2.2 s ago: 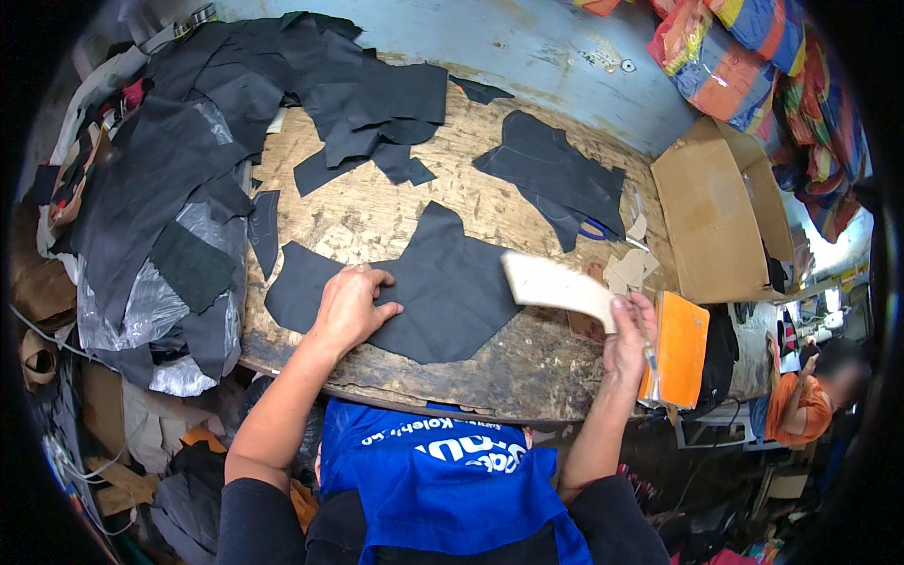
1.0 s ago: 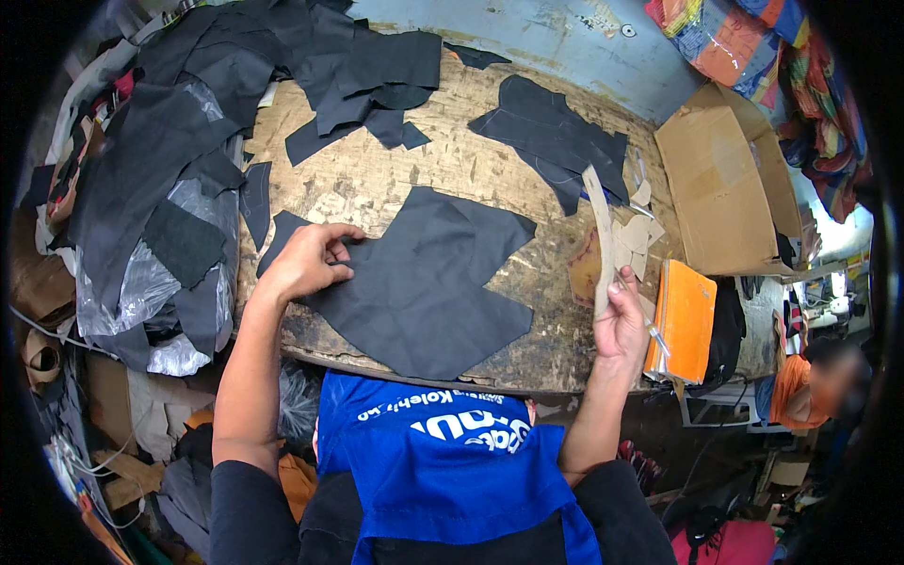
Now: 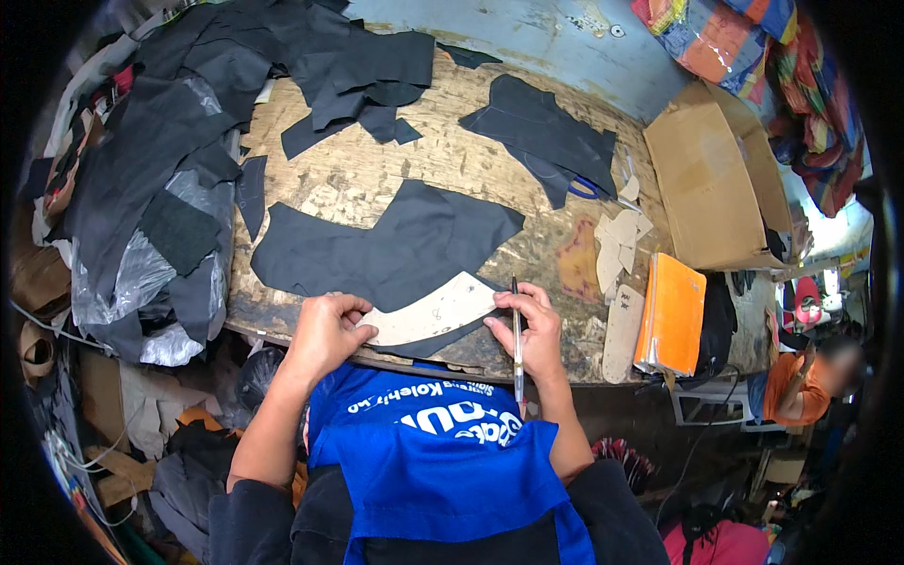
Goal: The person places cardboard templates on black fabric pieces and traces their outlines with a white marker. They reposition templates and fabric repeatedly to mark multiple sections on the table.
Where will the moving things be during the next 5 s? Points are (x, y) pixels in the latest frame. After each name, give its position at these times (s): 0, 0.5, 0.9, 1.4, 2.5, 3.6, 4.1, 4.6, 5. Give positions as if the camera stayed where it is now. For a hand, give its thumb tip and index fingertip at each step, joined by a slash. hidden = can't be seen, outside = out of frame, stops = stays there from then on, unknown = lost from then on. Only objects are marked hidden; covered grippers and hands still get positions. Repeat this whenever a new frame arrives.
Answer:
curved cardboard template: (432, 314) (438, 309) (442, 311) (440, 313) (432, 309) (476, 298) (411, 316) (437, 307) (466, 304)
marking pen: (517, 339) (525, 330) (552, 329) (527, 334) (526, 330) (420, 273) (470, 271) (524, 261) (562, 317)
left hand: (372, 333)/(366, 307) (390, 339)/(386, 313) (390, 336)/(388, 310) (395, 333)/(390, 309) (470, 412)/(453, 353) (472, 403)/(460, 346) (468, 402)/(451, 342) (466, 390)/(445, 330) (470, 316)/(454, 299)
right hand: (489, 323)/(501, 301) (497, 318)/(513, 295) (507, 307)/(523, 291) (500, 318)/(508, 298) (505, 304)/(511, 294) (376, 296)/(387, 296) (428, 288)/(440, 286) (485, 265)/(491, 271) (514, 305)/(520, 310)

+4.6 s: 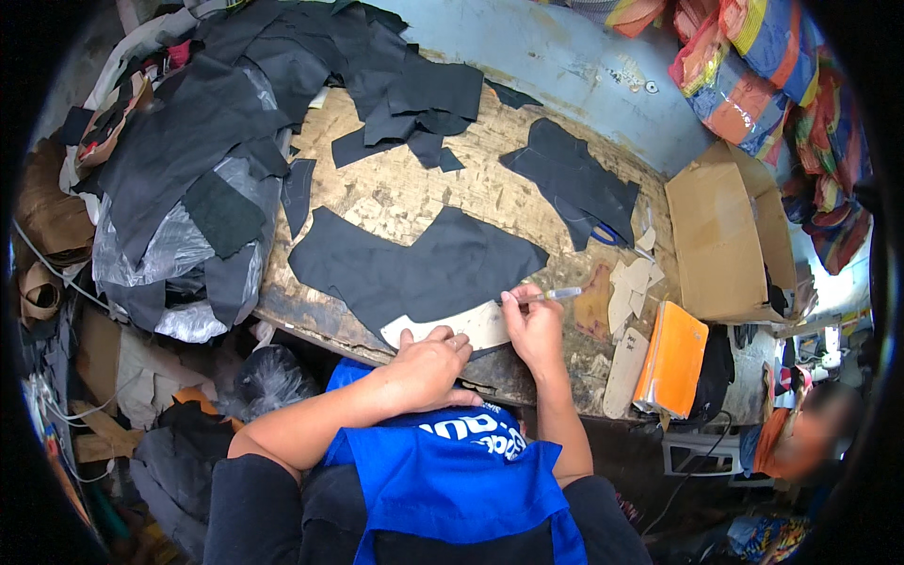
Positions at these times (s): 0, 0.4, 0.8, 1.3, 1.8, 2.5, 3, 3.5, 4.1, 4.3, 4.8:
curved cardboard template: (459, 328) (488, 327) (482, 327) (481, 328) (458, 334) (457, 334) (446, 329) (443, 331) (455, 328) (467, 331) (371, 267)
marking pen: (544, 295) (572, 350) (443, 345) (434, 340) (563, 329) (510, 344) (540, 313) (528, 295) (557, 334) (584, 355) (560, 322)
left hand: (476, 407)/(463, 350) (492, 338)/(475, 322) (489, 272)/(473, 300) (492, 273)/(476, 297) (487, 281)/(467, 295) (484, 299)/(465, 305) (475, 397)/(470, 344) (478, 398)/(470, 346) (473, 399)/(471, 345) (445, 362)/(429, 316) (363, 302)/(348, 288)
right hand: (508, 295)/(513, 301) (530, 334)/(535, 340) (399, 341)/(399, 333) (395, 342)/(399, 340) (517, 335)/(520, 337) (473, 353)/(474, 350) (495, 316)/(492, 311) (489, 297)/(489, 301) (526, 325)/(528, 325) (546, 328)/(551, 320) (551, 297)/(560, 285)

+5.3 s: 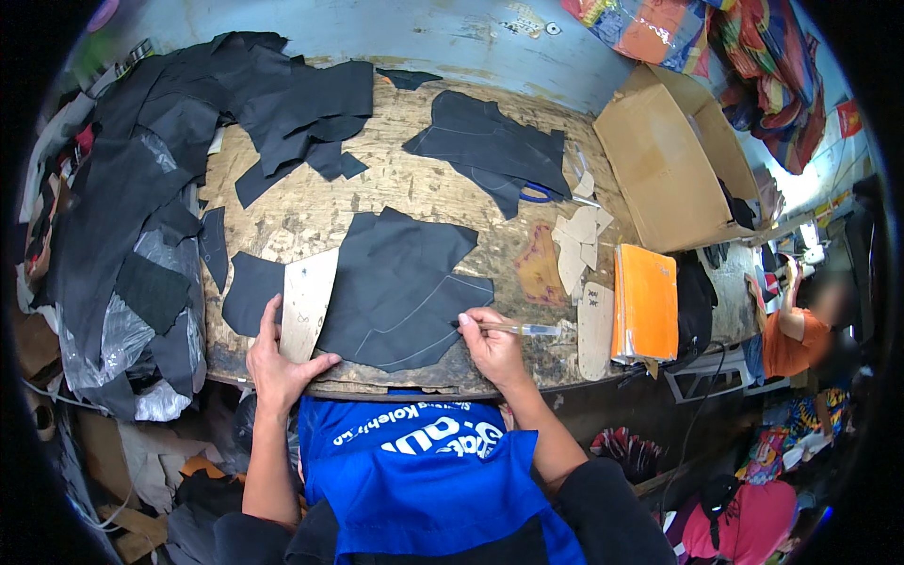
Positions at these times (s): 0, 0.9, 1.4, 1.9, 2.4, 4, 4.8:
curved cardboard template: (307, 301) (254, 301) (324, 281) (359, 309) (364, 295) (374, 287) (404, 271)
marking pen: (508, 328) (530, 334) (512, 352) (455, 286) (464, 294) (454, 290) (352, 302)
left hand: (325, 352)/(280, 301) (261, 325)/(274, 319) (350, 300)/(338, 275) (434, 384)/(411, 344) (444, 357)/(389, 299) (462, 342)/(404, 289) (441, 329)/(421, 292)
right hand: (463, 317)/(465, 321) (484, 307)/(481, 307) (460, 321)/(464, 303) (411, 277)/(416, 255) (430, 269)/(438, 253) (432, 256)/(438, 247) (324, 341)/(330, 332)

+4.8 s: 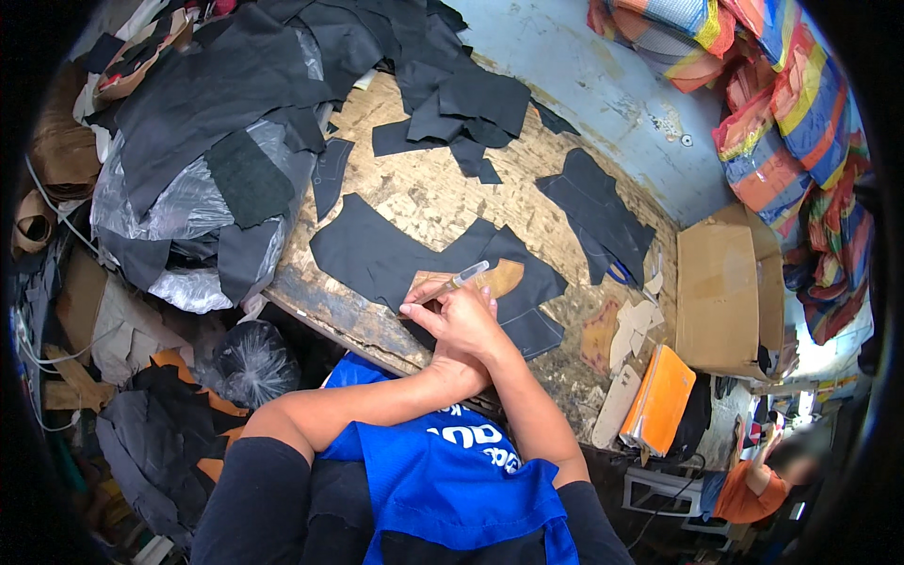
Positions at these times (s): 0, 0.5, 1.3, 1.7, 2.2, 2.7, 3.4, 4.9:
curved cardboard template: (487, 281) (496, 275) (454, 283) (459, 278) (479, 280) (399, 215) (457, 298) (480, 322)
marking pen: (446, 288) (458, 252) (535, 243) (560, 254) (398, 313) (545, 312) (521, 334) (538, 350)
left hand: (495, 346)/(494, 306) (503, 356)/(494, 304) (510, 361)/(484, 295) (510, 335)/(482, 289) (485, 244)/(472, 262) (386, 242)/(373, 211) (421, 268)/(401, 226) (476, 396)/(475, 343)
right hand: (404, 310)/(410, 305) (428, 262)/(433, 259) (513, 246)/(517, 250) (526, 255)/(529, 258) (411, 318)/(416, 316) (508, 291)/(501, 293) (515, 299)/(538, 286) (517, 327)/(545, 310)

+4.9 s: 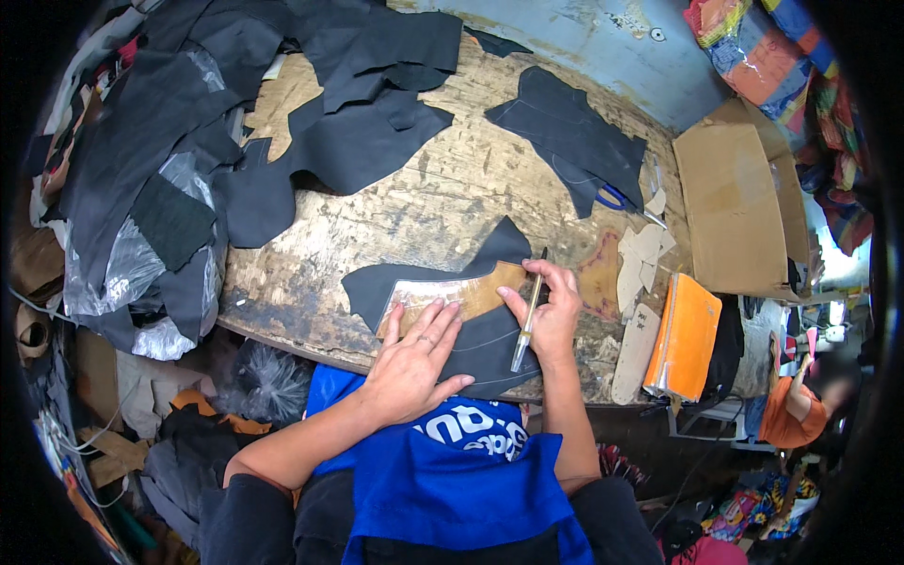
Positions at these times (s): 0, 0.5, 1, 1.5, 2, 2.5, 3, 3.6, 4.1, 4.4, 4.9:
curved cardboard template: (455, 297) (456, 294) (455, 293) (457, 293) (461, 292) (470, 291) (475, 292) (390, 249) (359, 235) (354, 235) (321, 215)
marking pen: (530, 314) (530, 312) (560, 278) (555, 265) (579, 270) (494, 332) (430, 317) (573, 301) (547, 315) (545, 315) (604, 319)
left hand: (467, 381)/(454, 321) (465, 379)/(455, 316) (465, 377)/(456, 317) (465, 377)/(455, 316) (461, 378)/(451, 317) (445, 321)/(455, 292) (448, 261)/(444, 252) (363, 279)/(345, 245) (335, 273)/(320, 232) (336, 273)/(318, 234) (313, 255)/(287, 224)
right hand: (500, 292)/(529, 267) (512, 285)/(531, 263) (515, 271)/(516, 272) (511, 258)/(514, 258) (537, 261)/(536, 265) (479, 325)/(483, 319) (398, 337)/(401, 328) (527, 282)/(529, 282) (493, 302)/(499, 299) (497, 298)/(502, 298) (580, 278)/(570, 265)

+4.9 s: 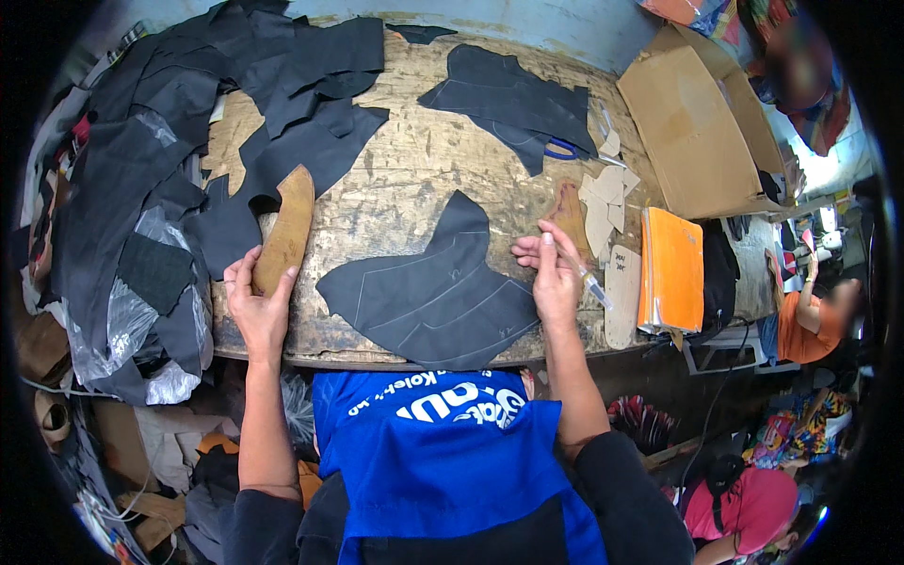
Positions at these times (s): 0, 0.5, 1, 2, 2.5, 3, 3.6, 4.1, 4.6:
curved cardboard template: (287, 233) (296, 235) (305, 239) (372, 231) (391, 251) (398, 258) (525, 175) stops
marking pen: (579, 268) (492, 268) (478, 244) (538, 208) (565, 151) (469, 267) (564, 236) (579, 231) (565, 240)
pointed black fabric piece: (431, 292) (431, 292) (420, 288) (446, 252) (500, 151) (521, 108) stops
curved black fabric piece: (304, 153) (304, 153) (304, 153) (304, 153) (304, 153) (304, 153) (424, 260) (416, 262) (367, 232)
left hand: (288, 272)/(258, 249) (280, 266)/(266, 250) (284, 270)/(273, 252) (345, 276)/(345, 260) (378, 293)/(357, 252) (329, 241)/(333, 200) (441, 330)/(433, 293) (305, 219)/(282, 215) (303, 80)/(268, 99)
right hand: (545, 234)/(534, 223) (471, 252)/(494, 226) (459, 224)/(470, 207) (491, 185)/(494, 173) (549, 100)/(560, 92) (441, 266)/(445, 230) (546, 213)/(567, 202) (557, 206)/(574, 196) (552, 209)/(567, 202)

